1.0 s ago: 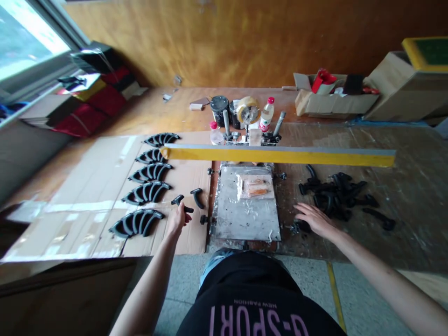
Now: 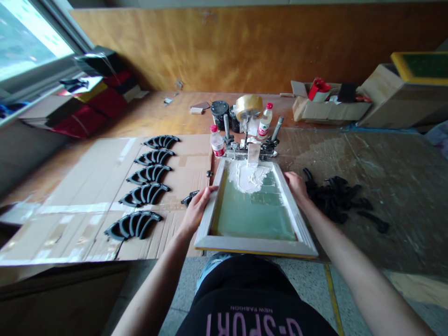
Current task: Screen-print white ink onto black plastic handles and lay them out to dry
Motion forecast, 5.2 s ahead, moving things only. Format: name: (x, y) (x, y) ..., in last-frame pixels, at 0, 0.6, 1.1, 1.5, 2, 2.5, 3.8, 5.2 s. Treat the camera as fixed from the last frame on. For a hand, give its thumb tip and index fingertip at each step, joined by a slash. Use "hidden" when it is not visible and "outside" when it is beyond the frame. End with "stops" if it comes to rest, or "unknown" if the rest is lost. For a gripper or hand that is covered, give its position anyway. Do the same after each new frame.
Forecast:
screen printing frame with yellow edge: (252, 205) (249, 205) (249, 205) (258, 175) (259, 156) (259, 156) (252, 203) (249, 206)
small ink-covered squeegee: (253, 154) (250, 192) (247, 182) (253, 147) (253, 147) (253, 147) (253, 147) (251, 155)
black plastic handle: hidden hidden hidden (247, 192) (228, 209) (183, 209) stops
left hand: (211, 189)/(217, 188) (220, 202)/(218, 196) (219, 201)/(216, 193) (196, 161)/(211, 160) (226, 206)/(233, 215) (185, 210)/(188, 222) (208, 194)/(214, 193) (209, 194)/(214, 190)
right hand: (282, 173)/(278, 169) (256, 192)/(253, 195) (249, 184)/(243, 179) (280, 162)/(278, 159) (240, 214)/(236, 211) (308, 191)/(303, 191) (282, 170)/(278, 164) (261, 157)/(259, 143)

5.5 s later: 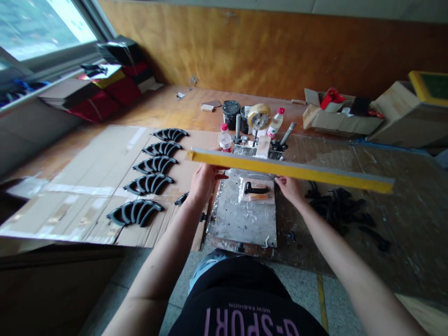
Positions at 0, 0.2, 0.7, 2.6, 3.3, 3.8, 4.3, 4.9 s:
screen printing frame with yellow edge: (270, 168) (272, 158) (272, 158) (264, 195) (251, 206) (251, 206) (274, 158) (284, 154)
small ink-covered squeegee: (263, 147) (263, 147) (263, 147) (263, 147) (255, 192) (254, 180) (264, 143) (264, 143)
black plastic handle: (255, 189) (255, 188) (178, 214) (174, 210) stops
black plastic handle: hidden hidden (320, 210) hidden hidden hidden (255, 190) (210, 208)
left hand: (209, 154)/(222, 155) (227, 174)/(234, 176) (182, 214)/(190, 219) (213, 169)/(222, 174) (223, 199)/(221, 193) (223, 198)/(221, 192) (209, 150)/(224, 155) (202, 207)/(211, 216)

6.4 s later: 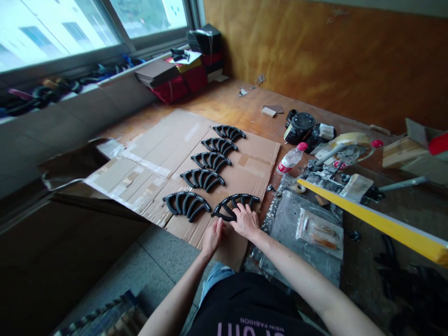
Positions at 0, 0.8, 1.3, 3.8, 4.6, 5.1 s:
black plastic handle: (252, 202) (265, 145) (266, 150) (274, 152) stops
black plastic handle: (244, 201) (259, 142) (259, 147) (268, 149) stops
black plastic handle: (236, 203) (252, 140) (251, 145) (262, 146) stops
black plastic handle: (227, 205) (246, 140) (244, 147) (255, 144) stops
black plastic handle: (221, 213) (242, 144) (238, 155) (247, 143) stops
black plastic handle: hidden hidden hidden (422, 276) (374, 257) (337, 241)
left hand: (222, 219)/(226, 227) (230, 212)/(232, 216) (231, 212)/(232, 216) (250, 225)/(243, 224) (257, 211)/(254, 212) (276, 204)/(272, 205)
right hand: (232, 221)/(233, 211) (245, 150)/(249, 147) (244, 159)/(247, 153) (414, 278)/(417, 274) (381, 256)/(380, 251) (330, 243)/(332, 230)

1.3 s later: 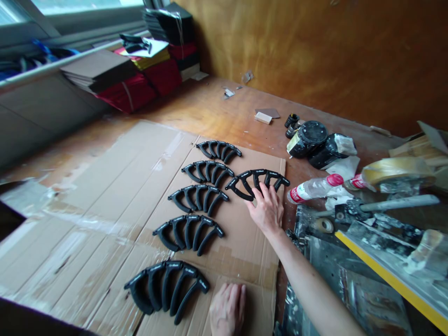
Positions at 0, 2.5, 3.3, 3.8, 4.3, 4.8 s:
screen printing frame with yellow edge: (395, 266) (395, 266) (395, 266) (395, 266) outside outside
small ink-covered squeegee: (428, 250) (428, 250) (428, 250) (428, 250) (428, 250) outside
black plastic handle: (269, 180) (277, 175) stops
black plastic handle: (258, 179) (269, 172) stops
black plastic handle: (247, 182) (258, 169) stops
black plastic handle: (238, 189) (246, 166) stops
left hand: (241, 290)/(244, 296) (278, 320)/(263, 308) (292, 312)/(280, 296) (342, 330)/(319, 305) outside outside/(321, 294)
right hand: (249, 200)/(252, 189) outside outside outside/(409, 321) unknown

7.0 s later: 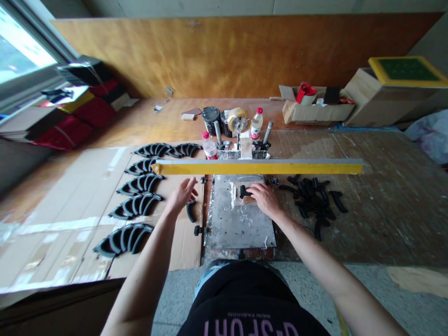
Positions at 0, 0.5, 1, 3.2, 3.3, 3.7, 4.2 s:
screen printing frame with yellow edge: (253, 167) (249, 207) (256, 168) (256, 168) (256, 168) (254, 163) (250, 209)
small ink-covered squeegee: (246, 148) (246, 148) (239, 188) (245, 147) stops
black plastic handle: (247, 192) hidden hidden hidden (178, 218) stops
black plastic handle: hidden hidden hidden (256, 187) (246, 193) (240, 192) hidden
left hand: (195, 179)/(198, 186) (201, 187)/(210, 187) (216, 207)/(212, 199) unknown

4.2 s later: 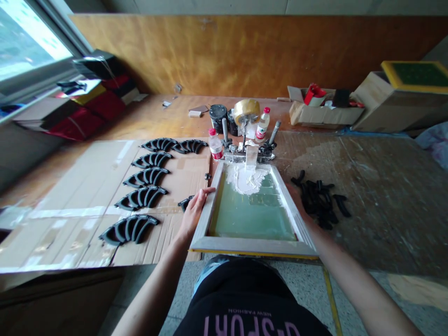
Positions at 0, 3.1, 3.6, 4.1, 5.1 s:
screen printing frame with yellow edge: (252, 207) (260, 159) (249, 208) (246, 206) (263, 179)
small ink-covered squeegee: (251, 156) (251, 156) (251, 156) (245, 184) (254, 150)
left hand: (206, 191)/(215, 192) (195, 152)/(210, 160) (210, 195)/(215, 192) (218, 205)/(215, 198) unknown
right hand: (278, 193)/(276, 188) (244, 197)/(242, 188) (278, 182)/(277, 175) (249, 187)/(247, 188) (280, 167)/(279, 164)

